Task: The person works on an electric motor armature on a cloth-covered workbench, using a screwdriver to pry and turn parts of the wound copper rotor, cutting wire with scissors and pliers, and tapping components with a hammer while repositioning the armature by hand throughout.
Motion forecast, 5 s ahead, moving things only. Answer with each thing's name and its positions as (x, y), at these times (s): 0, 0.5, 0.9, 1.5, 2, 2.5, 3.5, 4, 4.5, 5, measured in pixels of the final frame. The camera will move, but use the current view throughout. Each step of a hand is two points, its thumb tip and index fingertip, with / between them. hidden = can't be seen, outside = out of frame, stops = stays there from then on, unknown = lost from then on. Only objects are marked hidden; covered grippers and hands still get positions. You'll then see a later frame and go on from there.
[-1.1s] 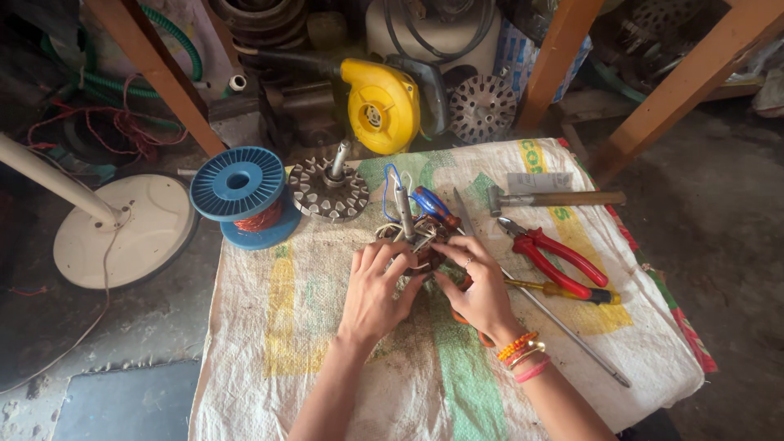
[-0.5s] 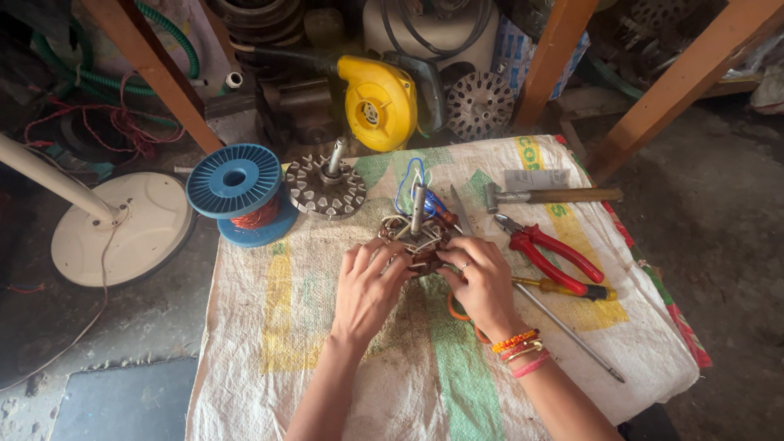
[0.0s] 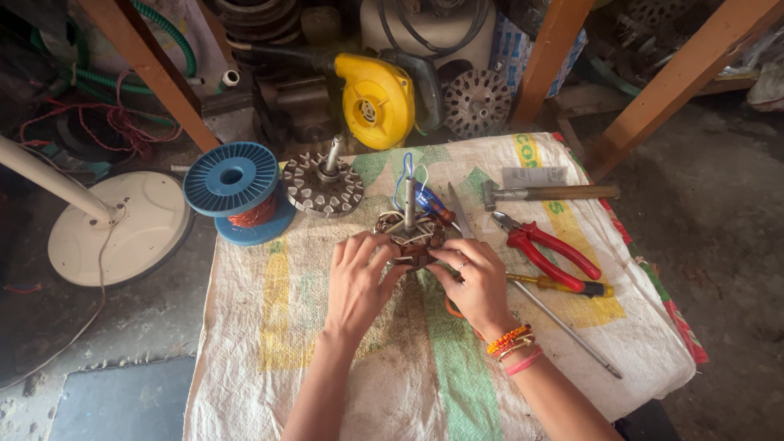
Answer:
left hand: (402, 267)/(394, 250) (403, 270)/(388, 255) (405, 272)/(386, 259) (404, 275)/(395, 251) (398, 281)/(412, 247) (413, 272)/(420, 241) (430, 290)/(433, 266) (409, 271)/(423, 238) stops
right hand: (432, 268)/(435, 252) (426, 271)/(426, 248) (425, 266)/(426, 245) (433, 264)/(432, 242) (427, 264)/(419, 256) (440, 265)/(435, 258) (449, 263)/(439, 250) (445, 268)/(435, 257) (445, 270)/(435, 260) (442, 275)/(433, 266)

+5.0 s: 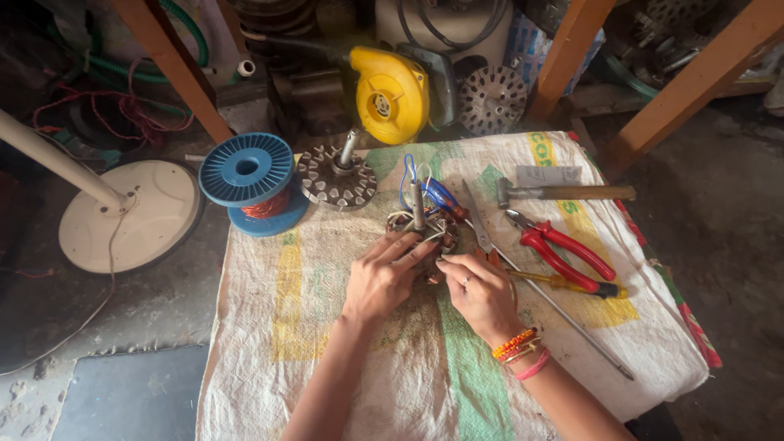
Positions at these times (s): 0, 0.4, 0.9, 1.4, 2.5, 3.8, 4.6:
red-handled cutting pliers: (550, 243) (546, 245) (564, 234) (571, 236) stops
yellow and black handled screwdriver: (567, 284) (567, 284) (567, 284) (569, 265) (489, 187) (534, 215) (495, 242)
left hand: (414, 264)/(432, 240) (412, 278)/(430, 238) (414, 266)/(423, 252) (426, 271)/(424, 254) (424, 276)/(426, 269) (395, 247)/(393, 222) (402, 233)/(417, 236)
right hand: (449, 271)/(441, 262) (541, 253)/(536, 226) (551, 264)/(547, 234) (525, 271)/(504, 250) (460, 251)/(468, 248) (470, 242)/(483, 246) (434, 268)/(439, 270)

